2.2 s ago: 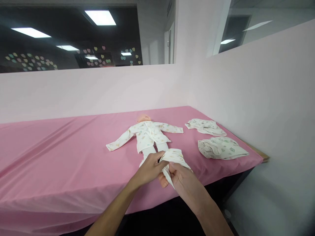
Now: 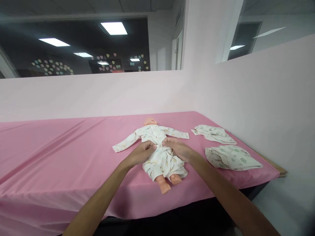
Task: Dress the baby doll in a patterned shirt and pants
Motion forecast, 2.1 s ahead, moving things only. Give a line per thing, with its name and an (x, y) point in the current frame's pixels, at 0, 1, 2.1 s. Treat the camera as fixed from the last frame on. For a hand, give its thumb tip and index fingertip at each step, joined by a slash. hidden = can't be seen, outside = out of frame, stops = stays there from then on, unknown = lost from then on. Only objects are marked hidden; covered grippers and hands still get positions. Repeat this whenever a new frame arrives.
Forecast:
left hand: (157, 145)/(154, 151) (146, 132)/(145, 133) (147, 142)/(141, 148)
right hand: (163, 143)/(164, 145) (162, 133)/(162, 136) (162, 138)/(164, 143)

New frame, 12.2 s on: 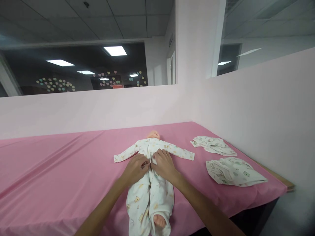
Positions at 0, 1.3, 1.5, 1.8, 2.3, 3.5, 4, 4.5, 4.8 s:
white shirt with yellow print: (152, 147) (159, 151) stops
right hand: (153, 160)/(155, 159) (153, 169)/(152, 173) (153, 169)/(152, 173) stops

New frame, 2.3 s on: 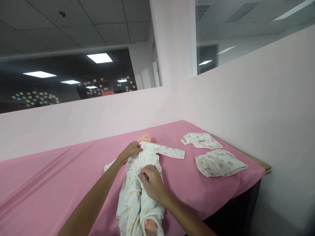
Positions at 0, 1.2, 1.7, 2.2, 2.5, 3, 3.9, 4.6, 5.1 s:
baby doll: (144, 165) (144, 165) (144, 165) (144, 165) (144, 165) (144, 165) (144, 165) (142, 163) (144, 158)
white shirt with yellow print: (148, 153) (148, 154) (147, 154) (147, 154) (147, 153) (146, 151) (159, 153) (127, 163) (128, 163)
left hand: (142, 149)/(138, 150) (143, 151)/(139, 152) (141, 158)/(138, 159) (137, 157)/(138, 156) (139, 156)/(141, 156) (151, 154)/(152, 156) (116, 153)/(117, 155) (120, 155)/(122, 153) (113, 156)/(114, 155)
right hand: (143, 173)/(142, 179) (143, 173)/(142, 179) (143, 174)/(142, 179) (143, 173)/(144, 180) (142, 173)/(143, 180) (149, 165)/(151, 161) (177, 146)/(176, 147) (130, 155)/(129, 151) (131, 150)/(130, 145)

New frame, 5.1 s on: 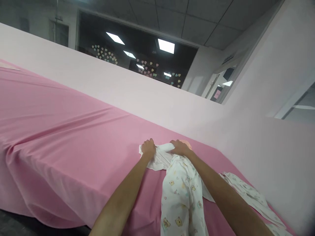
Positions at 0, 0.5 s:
right hand: (172, 151)/(170, 144) (179, 146)/(179, 141)

